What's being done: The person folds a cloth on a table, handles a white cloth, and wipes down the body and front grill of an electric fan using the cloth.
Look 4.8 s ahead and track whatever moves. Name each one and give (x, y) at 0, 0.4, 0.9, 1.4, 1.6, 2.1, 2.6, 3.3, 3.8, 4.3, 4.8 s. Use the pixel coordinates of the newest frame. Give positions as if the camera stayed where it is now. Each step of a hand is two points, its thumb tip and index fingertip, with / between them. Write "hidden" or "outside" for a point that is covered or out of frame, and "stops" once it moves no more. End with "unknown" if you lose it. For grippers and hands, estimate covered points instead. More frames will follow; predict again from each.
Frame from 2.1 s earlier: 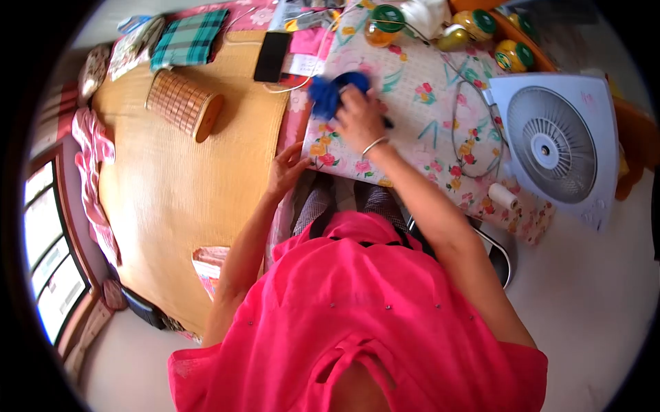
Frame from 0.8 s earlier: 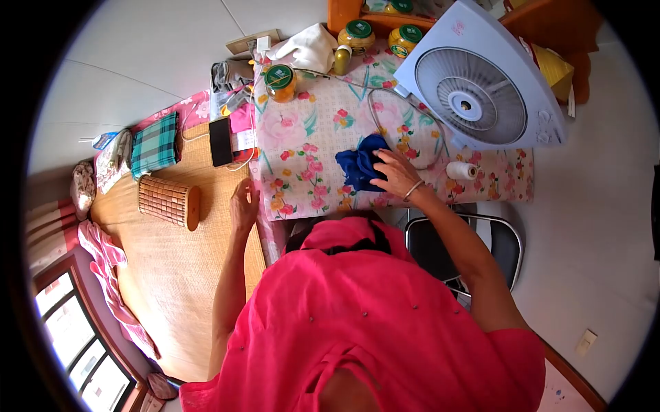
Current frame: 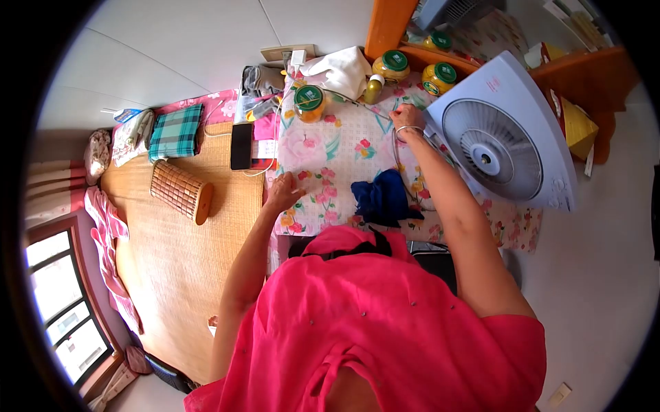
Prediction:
white cloth: (341, 71) (341, 71) (341, 71) (341, 71) (341, 71) (341, 71) (341, 71) (331, 68) (320, 121) (312, 212) (310, 202)
left hand: (304, 194)/(293, 185) (304, 193)/(292, 182) (304, 193)/(294, 182) (303, 194)/(293, 183) (303, 194)/(293, 182) (303, 194)/(293, 182) (303, 195)/(293, 182) (304, 193)/(293, 182) (300, 183)/(301, 177) (288, 203)/(302, 196) (270, 212)/(282, 203)
right hand: (391, 113)/(396, 113) (389, 113)/(396, 113) (394, 109)/(396, 109) (394, 106)/(395, 106) (390, 103)/(396, 96) (367, 95)/(382, 85) (383, 100)/(392, 89) (340, 54)/(342, 55) (362, 93)/(350, 72) (318, 196)/(325, 191) (354, 158)/(338, 164)

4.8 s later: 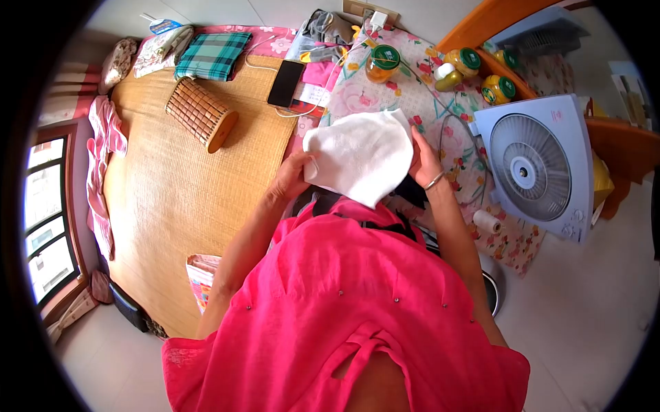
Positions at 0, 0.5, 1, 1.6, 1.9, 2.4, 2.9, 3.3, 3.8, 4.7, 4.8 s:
white cloth: (361, 154) (355, 152) (354, 147) (350, 118) (350, 146) (350, 146) (365, 144) (371, 144) (367, 139) (358, 133) (358, 133)
left hand: (317, 152)/(329, 147) (319, 147)/(326, 152) (312, 144)/(319, 142) (304, 142)/(304, 136) (305, 167)/(308, 166) (310, 158)/(307, 153) (347, 153)/(352, 130) (365, 167)/(364, 147) (355, 142)/(360, 146) (338, 139)/(352, 142) (332, 136)/(346, 138)
right hand: (416, 128)/(396, 129) (377, 166)/(383, 166) (397, 157)/(395, 153) (412, 145)/(409, 131) (392, 167)/(390, 158) (390, 157)/(402, 151) (375, 155)/(381, 155) (380, 153)/(379, 155) (383, 139)/(375, 146) (385, 144)/(380, 145) (393, 145)/(388, 146)

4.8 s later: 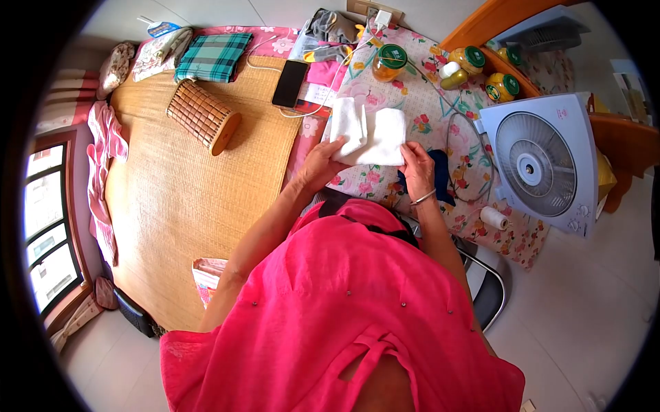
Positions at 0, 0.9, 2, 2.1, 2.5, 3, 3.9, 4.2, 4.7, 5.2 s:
dark blue cloth: (438, 174) (438, 174) (438, 174) (438, 174) (438, 174) (438, 174) (417, 125) (397, 166) (428, 138) (434, 111)
white cloth: (368, 133) (374, 137) (423, 40) (425, 39) (417, 42) stops
left hand: (342, 136)/(355, 138) (366, 162)/(378, 143) (341, 150)/(343, 116) (340, 149)/(343, 115) (340, 144)/(344, 115) (351, 148)/(344, 116) (344, 152)/(347, 117) stops
right hand: (403, 145)/(398, 146) (387, 146)/(381, 153) (420, 38)/(429, 36) (421, 34)/(429, 34) (416, 45)/(407, 53) (431, 143)/(435, 132) (399, 140)/(414, 122) (388, 185)/(391, 165) (416, 150)/(428, 135) (426, 121)/(437, 107)

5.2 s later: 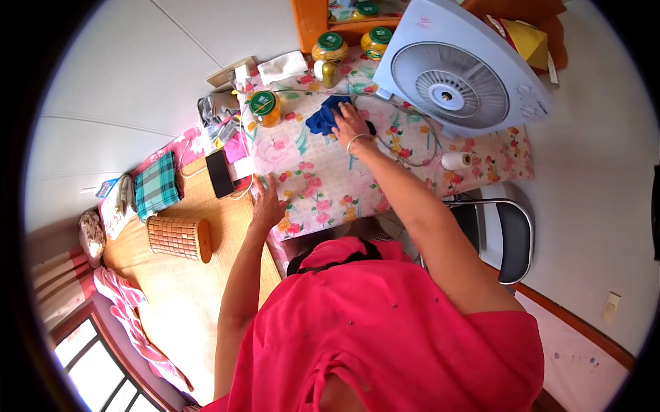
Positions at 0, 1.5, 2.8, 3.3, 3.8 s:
dark blue cloth: (330, 115) (565, 100) (464, 4) (543, 72) (483, 14)
left hand: (286, 202)/(268, 173) (314, 75)/(312, 57) (427, 14)/outside stops
right hand: (333, 128)/(333, 108) (558, 114)/(563, 95) (466, 17)/(456, 8) (548, 88)/(541, 76) (483, 24)/(470, 12)

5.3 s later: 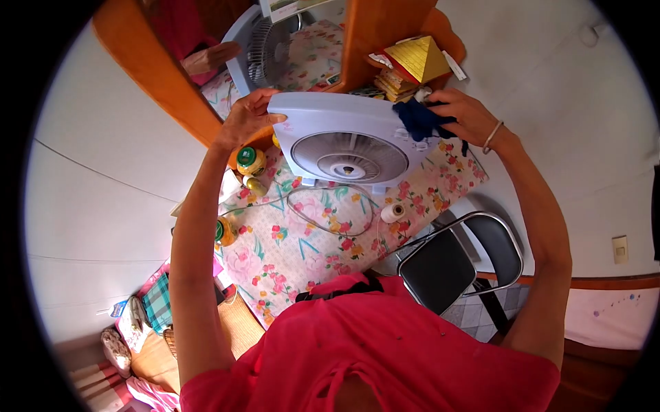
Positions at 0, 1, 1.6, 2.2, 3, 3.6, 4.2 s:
dark blue cloth: (423, 119) (296, 107) (389, 112) (336, 106) (451, 137) (411, 187) (435, 162)
left hand: (284, 118)/(283, 95) (281, 120)/(279, 95) (282, 119)/(284, 94) (282, 119)/(282, 92) (355, 111)/(358, 81) (378, 119)/(381, 91) (376, 116)/(381, 90)
right hand: (442, 123)/(428, 112) (320, 104)/(306, 97) (408, 116)/(395, 106) (361, 109)/(348, 101) (454, 136)/(452, 130) (410, 181)/(413, 179) (435, 163)/(435, 160)

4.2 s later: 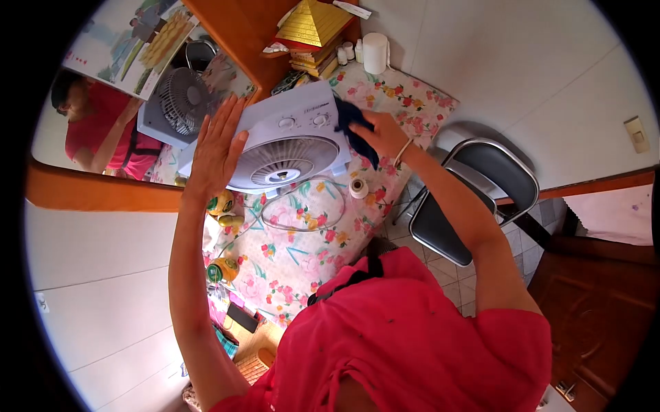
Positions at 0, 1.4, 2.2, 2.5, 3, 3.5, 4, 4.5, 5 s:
dark blue cloth: (354, 126) (327, 107) (419, 99) (407, 122) (387, 169) (392, 137) (368, 156) (359, 103) (289, 97)
right hand: (352, 127)/(355, 123) (333, 114)/(325, 111) (423, 111)/(419, 99) (413, 137)/(408, 125) (395, 189)/(389, 176) (397, 143)/(392, 131) (356, 151)/(356, 144) (345, 96)/(353, 97) (297, 98)/(287, 85)

